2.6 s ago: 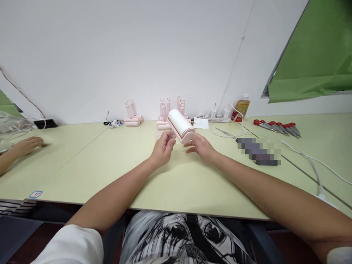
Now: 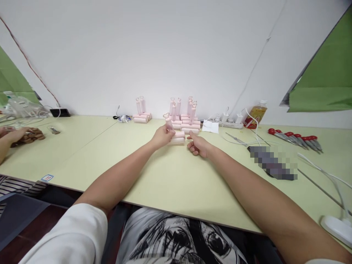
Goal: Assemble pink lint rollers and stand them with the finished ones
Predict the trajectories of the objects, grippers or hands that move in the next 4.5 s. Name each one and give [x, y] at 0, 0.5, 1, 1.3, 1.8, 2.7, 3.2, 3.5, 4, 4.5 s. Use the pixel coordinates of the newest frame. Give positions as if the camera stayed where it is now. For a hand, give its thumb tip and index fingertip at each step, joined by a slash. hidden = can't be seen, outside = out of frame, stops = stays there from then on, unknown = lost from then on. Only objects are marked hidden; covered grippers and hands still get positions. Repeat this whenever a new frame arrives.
pink lint roller: [175, 134] [173, 124] stops
clear plastic roller cover: [176, 142] [173, 131] stops
pink lint roller: [141, 116] [141, 116] [141, 116] [141, 116] [144, 116] [169, 148] [196, 139] [195, 140] [197, 126] [201, 157]
pink lint roller: [145, 112] [145, 112] [145, 112] [145, 112] [146, 113] [168, 140] [160, 134] stops
clear plastic roller cover: [141, 120] [141, 120] [141, 120] [141, 120] [144, 120] [169, 153] [194, 146] [193, 147] [195, 144] [195, 141]
left hand: [175, 133]/[173, 132] [174, 125]/[172, 122] [175, 123]/[173, 120] [161, 111]/[158, 107] [146, 108]/[144, 110] [176, 130]/[169, 137] [165, 134]/[166, 129] [182, 131]/[177, 116] [197, 122]/[193, 124] [197, 164]/[197, 162]
right hand: [189, 130]/[187, 139] [184, 139]/[186, 141] [183, 141]/[183, 140] [184, 138]/[184, 138] [184, 140]/[182, 141] [172, 153]/[172, 139] [198, 149]/[198, 140] [197, 150]/[200, 136] [199, 147]/[204, 133] [205, 147]/[201, 143]

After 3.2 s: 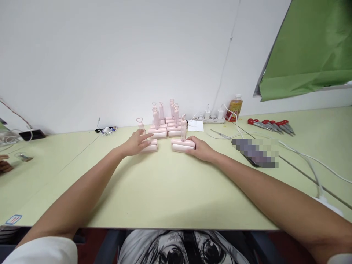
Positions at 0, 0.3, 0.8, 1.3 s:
pink lint roller: [183, 142] [183, 142] [181, 129] [190, 160]
left hand: [151, 142]/[152, 136] [167, 137]/[160, 122] [180, 125]/[177, 128] [187, 168]/[187, 166]
right hand: [187, 151]/[186, 142] [187, 152]/[187, 138] [188, 149]/[190, 133] [193, 148]/[189, 144]

